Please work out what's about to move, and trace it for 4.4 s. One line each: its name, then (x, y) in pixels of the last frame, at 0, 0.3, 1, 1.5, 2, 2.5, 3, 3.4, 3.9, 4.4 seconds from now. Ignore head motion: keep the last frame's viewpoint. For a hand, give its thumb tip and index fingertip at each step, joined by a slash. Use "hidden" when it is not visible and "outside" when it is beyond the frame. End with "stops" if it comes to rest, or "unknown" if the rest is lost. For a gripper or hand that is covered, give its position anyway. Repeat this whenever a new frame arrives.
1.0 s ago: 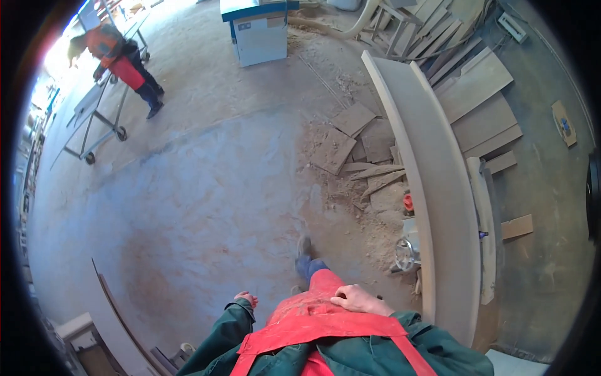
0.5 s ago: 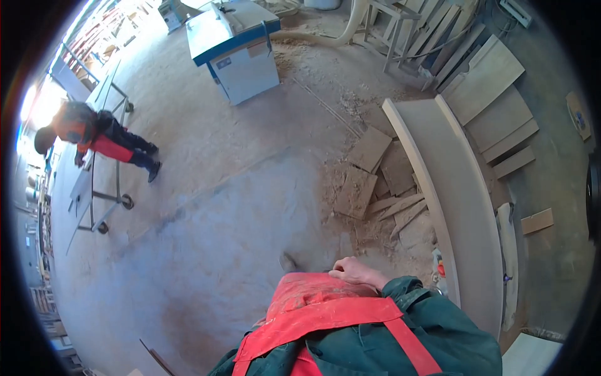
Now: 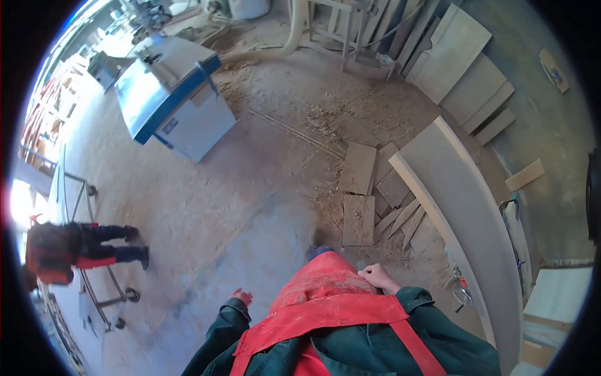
left hand: (234, 282)/(244, 283) (235, 245)/(244, 247) (258, 160)/(263, 164) (274, 176)/(278, 182) (276, 147)/(281, 152) (274, 87)/(275, 89) (296, 24)/(298, 26) outside outside outside
right hand: (359, 273)/(362, 275) (325, 209)/(328, 213) (333, 149)/(336, 154) (336, 129)/(339, 136) (328, 102)/(331, 108) (359, 34)/(358, 38) outside/(375, 5) (377, 4)/(381, 6) outside outside

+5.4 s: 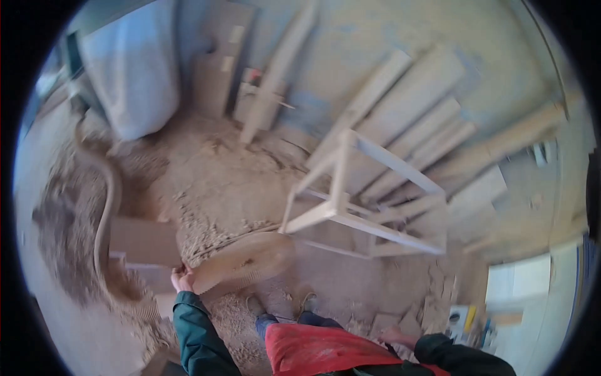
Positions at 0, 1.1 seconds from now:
left hand: (178, 262)/(176, 258) (312, 174)/(305, 179)
right hand: (372, 336)/(377, 339) (412, 241)/(400, 246)

